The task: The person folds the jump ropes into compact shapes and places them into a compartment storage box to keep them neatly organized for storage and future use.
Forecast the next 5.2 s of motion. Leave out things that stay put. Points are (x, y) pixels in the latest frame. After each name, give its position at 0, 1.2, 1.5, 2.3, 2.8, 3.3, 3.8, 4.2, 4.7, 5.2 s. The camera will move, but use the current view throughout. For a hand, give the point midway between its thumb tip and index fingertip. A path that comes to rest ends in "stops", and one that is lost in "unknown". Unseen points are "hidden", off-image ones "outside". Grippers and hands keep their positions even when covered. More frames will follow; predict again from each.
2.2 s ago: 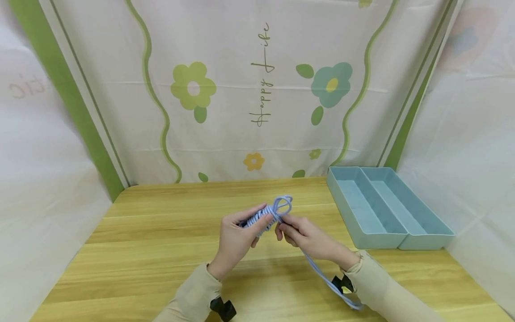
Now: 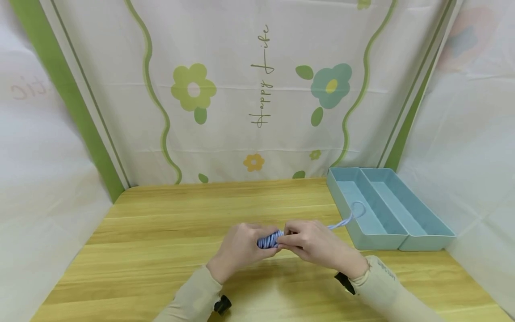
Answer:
light blue jump rope: (271, 240) (266, 222) (266, 216) (258, 210) (265, 220) (269, 235) (272, 244) (273, 241) (274, 239) (263, 220)
left hand: (280, 242) (271, 223) (268, 216) (263, 209) (272, 224) (279, 238) (283, 246) (283, 245) (285, 239) (269, 220)
right hand: (279, 249) (283, 228) (277, 229) (271, 238) (277, 238) (280, 246) (284, 243) (288, 224) (285, 225) (287, 215)

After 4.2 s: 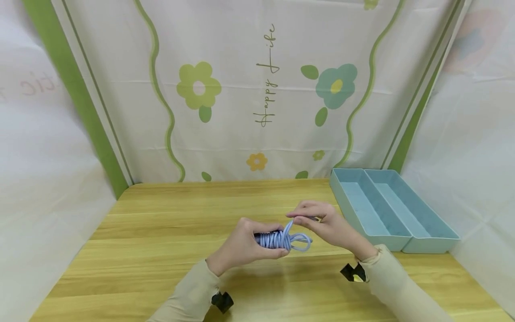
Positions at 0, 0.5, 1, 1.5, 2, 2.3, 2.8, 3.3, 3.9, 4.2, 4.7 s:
light blue jump rope: (277, 240) (278, 237) (267, 218) (267, 220) (271, 224) (272, 225) (272, 230) (271, 234) (272, 232) (268, 226) (263, 216)
left hand: (287, 243) (289, 238) (273, 219) (276, 221) (279, 225) (281, 227) (281, 230) (280, 233) (279, 228) (272, 220) (262, 209)
right hand: (292, 222) (289, 224) (291, 214) (287, 225) (291, 211) (292, 220) (292, 232) (291, 234) (289, 228) (289, 230) (286, 233)

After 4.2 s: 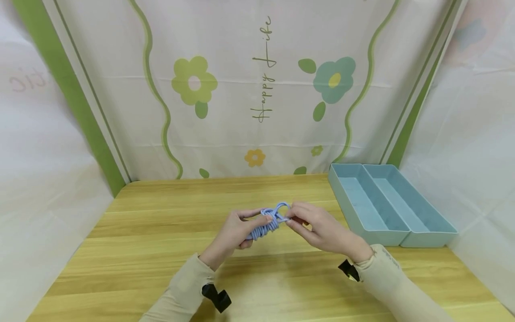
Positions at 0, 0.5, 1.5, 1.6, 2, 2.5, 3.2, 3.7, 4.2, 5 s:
light blue jump rope: (266, 224) (260, 213) (245, 203) (246, 203) (257, 206) (263, 210) (269, 214) (277, 219) (282, 218) (292, 219)
left hand: (270, 217) (259, 207) (241, 196) (241, 196) (252, 198) (258, 202) (262, 204) (265, 209) (270, 213) (278, 216)
right hand: (286, 227) (283, 230) (284, 234) (284, 232) (284, 220) (279, 216) (275, 223) (275, 226) (278, 222) (288, 219)

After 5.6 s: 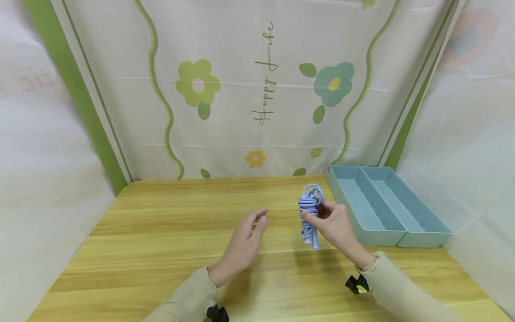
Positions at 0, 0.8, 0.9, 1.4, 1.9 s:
light blue jump rope: (310, 215) (350, 200) (353, 199) (364, 195) (365, 203)
left hand: (267, 216) (245, 212) (244, 212) (238, 213) (237, 216)
right hand: (306, 214) (348, 200) (352, 199) (364, 196) (366, 204)

